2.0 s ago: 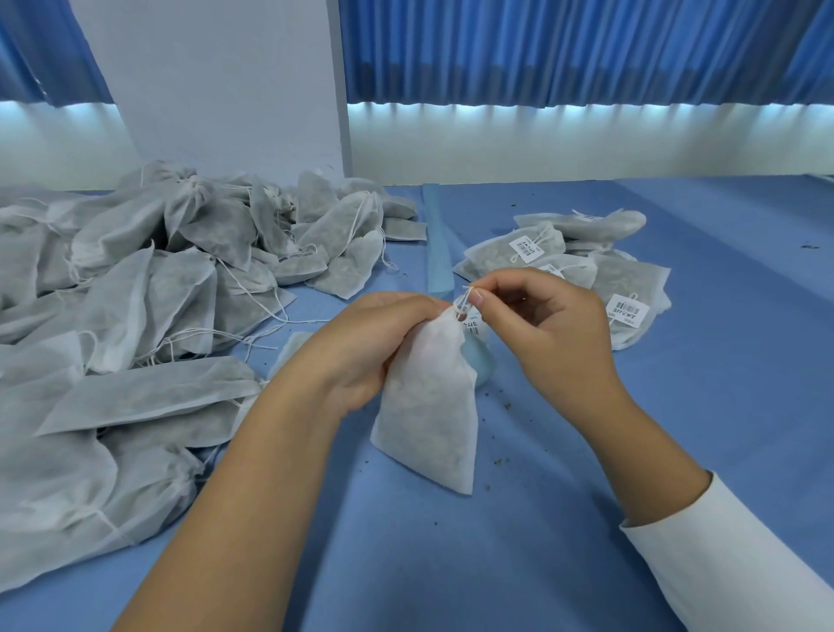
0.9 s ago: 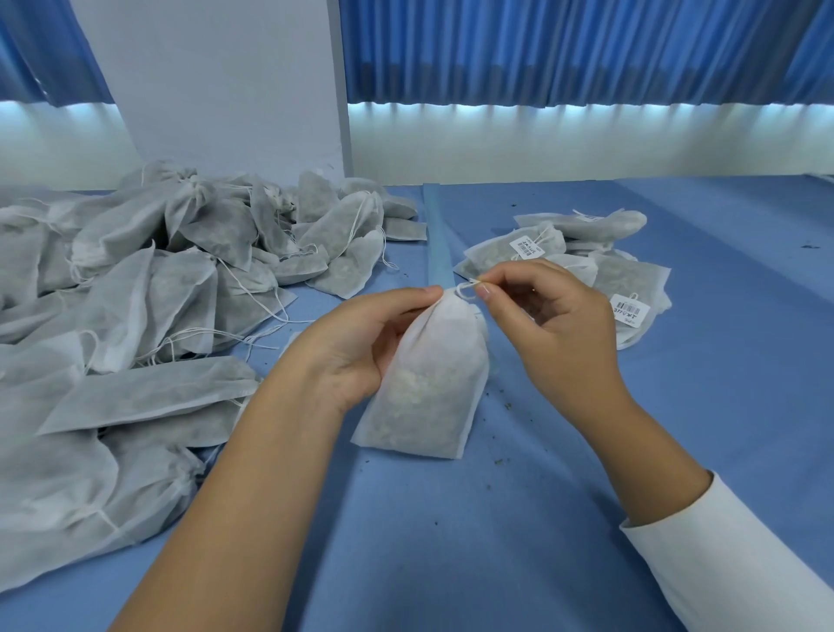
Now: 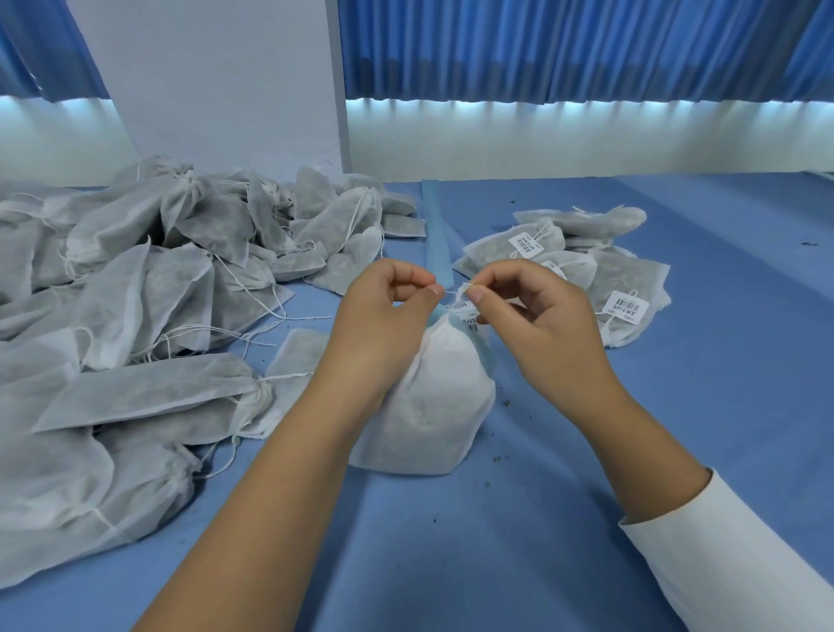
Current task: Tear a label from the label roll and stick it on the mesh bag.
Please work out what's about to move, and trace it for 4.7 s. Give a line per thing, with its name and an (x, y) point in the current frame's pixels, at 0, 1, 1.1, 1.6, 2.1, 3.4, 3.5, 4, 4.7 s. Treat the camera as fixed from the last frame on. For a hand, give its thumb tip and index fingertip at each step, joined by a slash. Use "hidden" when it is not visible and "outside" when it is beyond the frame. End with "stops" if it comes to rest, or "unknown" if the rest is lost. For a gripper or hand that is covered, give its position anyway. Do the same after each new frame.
white mesh drawstring bag: (430, 404) (428, 404) (425, 401) (406, 381) (425, 344) (433, 326) (416, 315) (382, 298) (426, 332)
label roll with light blue backing: (482, 349) (482, 349) (482, 349) (482, 349) (482, 349) (482, 349) (482, 349) (457, 346) (473, 348)
white barcode label: (467, 317) (467, 317) (467, 317) (467, 317) (467, 317) (467, 317) (467, 317) (462, 315) (472, 337)
left hand: (437, 283)/(434, 279) (472, 282)/(463, 302) (488, 294)/(474, 299) (426, 307)/(426, 314) (403, 272)/(418, 278) (428, 284)/(427, 298) (405, 273)/(406, 289) (358, 255)/(364, 270) (430, 286)/(443, 295)
right hand: (471, 291)/(469, 292) (496, 273)/(491, 277) (499, 271)/(494, 275) (478, 279)/(482, 280) (447, 313)/(444, 309) (483, 295)/(468, 285) (492, 304)/(477, 294) (459, 328)/(467, 292) (478, 320)/(475, 288)

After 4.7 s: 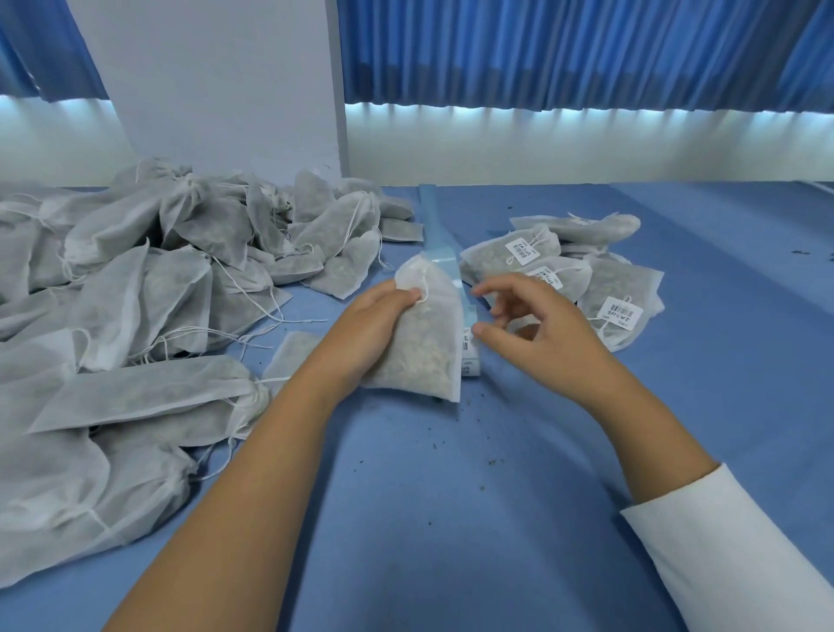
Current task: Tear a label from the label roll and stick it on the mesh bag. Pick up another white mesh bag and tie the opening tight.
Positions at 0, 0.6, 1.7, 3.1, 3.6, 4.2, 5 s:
white mesh drawstring bag: (422, 336) (429, 340) (421, 336) (446, 366) (438, 355) (461, 339) (564, 201)
white barcode label: (468, 341) (475, 332) (488, 303) (461, 320) (455, 314) (464, 287) (599, 181)
white barcode label: (470, 367) (472, 360) (464, 318) stops
left hand: (427, 290)/(439, 299) (429, 291)/(438, 308) (424, 292)/(434, 304) (458, 336)/(475, 326) (452, 292)/(462, 314) (452, 275)/(457, 298) (337, 310)/(329, 306)
right hand: (475, 324)/(471, 293) (478, 338)/(470, 323) (506, 305)/(505, 305) (466, 313)/(488, 294) (457, 309)/(485, 284) (472, 297)/(467, 287) (540, 255)/(545, 227)

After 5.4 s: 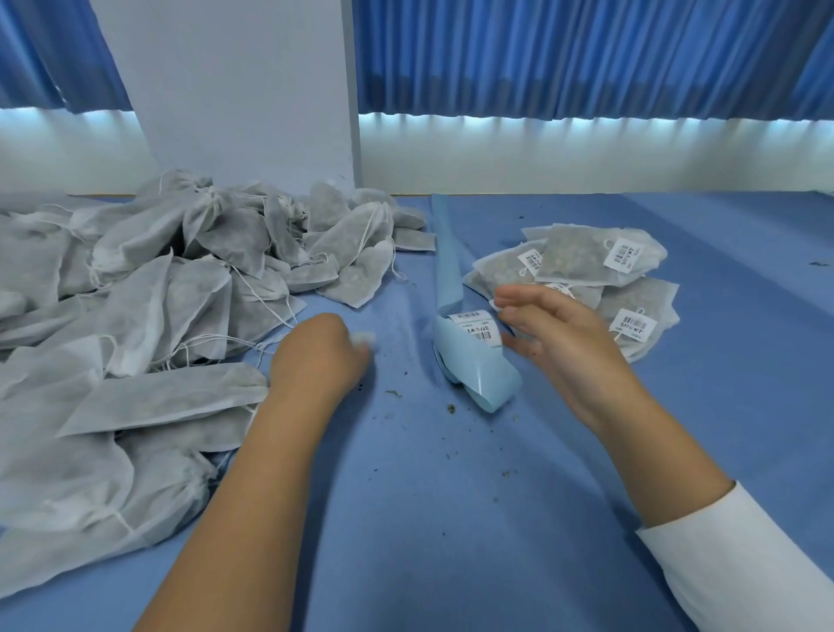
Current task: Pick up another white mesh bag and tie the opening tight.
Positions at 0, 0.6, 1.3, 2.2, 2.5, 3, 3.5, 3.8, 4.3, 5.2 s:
white mesh drawstring bag: (361, 347) (438, 288) (416, 333) (413, 404) (426, 377) (427, 409) (430, 395) (431, 396) (429, 403) (426, 404)
left hand: (361, 339)/(338, 358) (393, 249)/(413, 250) (380, 285)/(384, 244) (479, 334)/(497, 346) (447, 289)/(466, 279) (482, 336)/(495, 362) (462, 308)/(469, 330) (463, 317)/(472, 335) (470, 312)/(473, 325) (462, 313)/(458, 331)
right hand: (501, 311)/(492, 291) (453, 331)/(447, 314) (465, 334)/(451, 341) (484, 314)/(484, 310) (466, 334)/(459, 330) (478, 321)/(476, 311) (467, 328)/(480, 317) (467, 331)/(488, 318) (485, 327)/(504, 322) (478, 328)/(468, 306)

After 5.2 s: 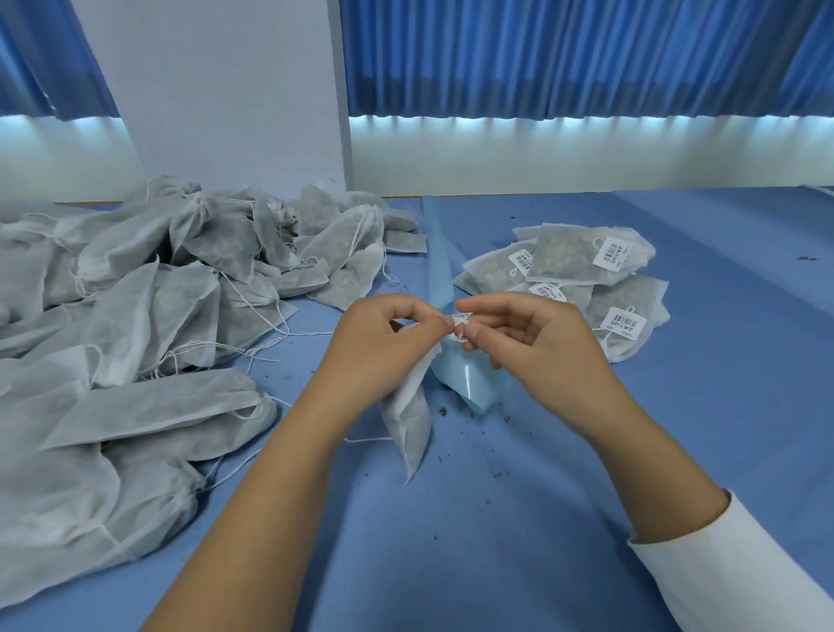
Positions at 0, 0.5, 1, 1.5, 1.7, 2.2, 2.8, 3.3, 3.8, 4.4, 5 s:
white mesh drawstring bag: (409, 409) (410, 411) (420, 413) (438, 414) (414, 420) (426, 442) (434, 437) (436, 384) (422, 343) (453, 320) (438, 333)
left hand: (450, 315)/(447, 333) (457, 317)/(455, 339) (452, 323)/(454, 336) (451, 334)/(465, 349) (452, 322)/(464, 340) (484, 321)/(500, 336) (483, 319)/(502, 332) (391, 300)/(401, 279) (376, 282)/(377, 272) (433, 286)/(440, 312) (427, 295)/(435, 311)
right hand: (467, 329)/(456, 308) (458, 344)/(459, 328) (466, 324)/(458, 320) (472, 317)/(466, 314) (480, 308)/(474, 306) (507, 287)/(501, 286) (519, 280)/(516, 278) (481, 299)/(479, 294) (437, 341)/(434, 337) (471, 307)/(469, 304) (476, 330)/(458, 298)

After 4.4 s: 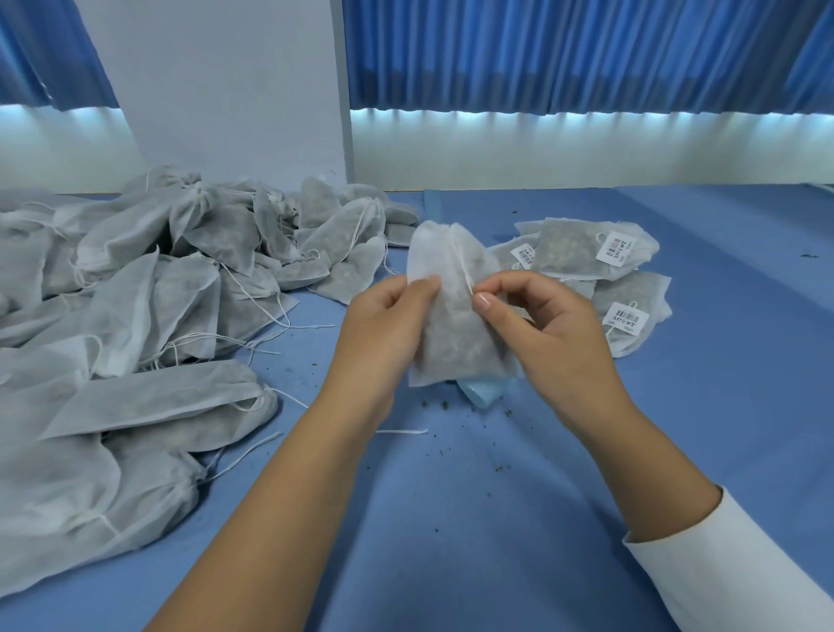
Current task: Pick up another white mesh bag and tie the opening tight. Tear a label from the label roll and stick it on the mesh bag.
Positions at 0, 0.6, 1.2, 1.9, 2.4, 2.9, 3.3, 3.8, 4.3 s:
white mesh drawstring bag: (456, 313) (441, 326) (406, 313) (431, 340) (441, 364) (424, 334) (432, 354) (433, 351) (438, 353)
label roll with light blue backing: (482, 388) (482, 388) (475, 361) (486, 362) (496, 360) (480, 361) (478, 362) (482, 360) (488, 360)
white barcode label: hidden hidden (471, 325) (474, 385) (480, 379) (485, 360) (476, 348) (482, 333) (486, 333)
left hand: (436, 278)/(442, 305) (429, 288)/(437, 304) (379, 276)/(385, 294) (407, 293)/(397, 307) (426, 316)/(418, 329) (406, 292)/(403, 303) (419, 309)/(419, 318) (421, 309)/(413, 327) (424, 309)/(409, 326)
right hand: (474, 299)/(473, 296) (479, 323)/(461, 291) (479, 339)/(475, 296) (465, 317)/(472, 313) (478, 312)/(471, 305) (463, 324)/(484, 300) (478, 325)/(474, 306) (484, 341)/(474, 312) (485, 340)/(482, 311)

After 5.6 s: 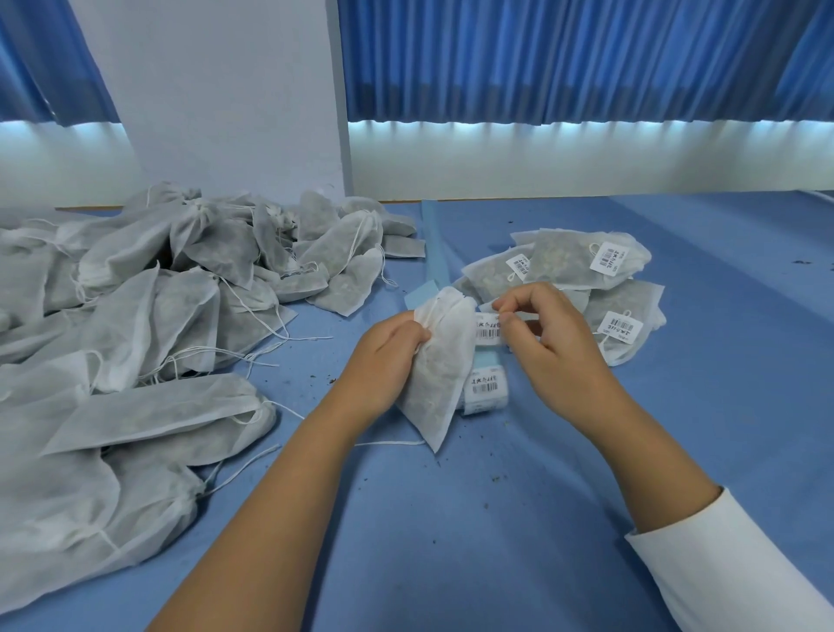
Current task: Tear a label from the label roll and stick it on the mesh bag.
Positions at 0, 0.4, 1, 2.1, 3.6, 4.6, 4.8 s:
white mesh drawstring bag: (439, 365) (427, 336) (463, 329) (481, 345) (483, 365) (468, 335) (469, 334)
white barcode label: (489, 328) (514, 274) (550, 220) (528, 206) (486, 288) (482, 311) (482, 314)
left hand: (420, 326)/(409, 341) (406, 305)/(401, 325) (453, 304)/(460, 304) (472, 327)/(471, 351) (491, 342)/(485, 333) (476, 344)/(474, 322) (474, 346)/(476, 319)
right hand: (503, 315)/(496, 318) (522, 286)/(529, 276) (477, 312)/(551, 229) (481, 315)/(523, 226) (504, 285)/(502, 287) (498, 309)/(502, 269) (498, 311)/(500, 272)

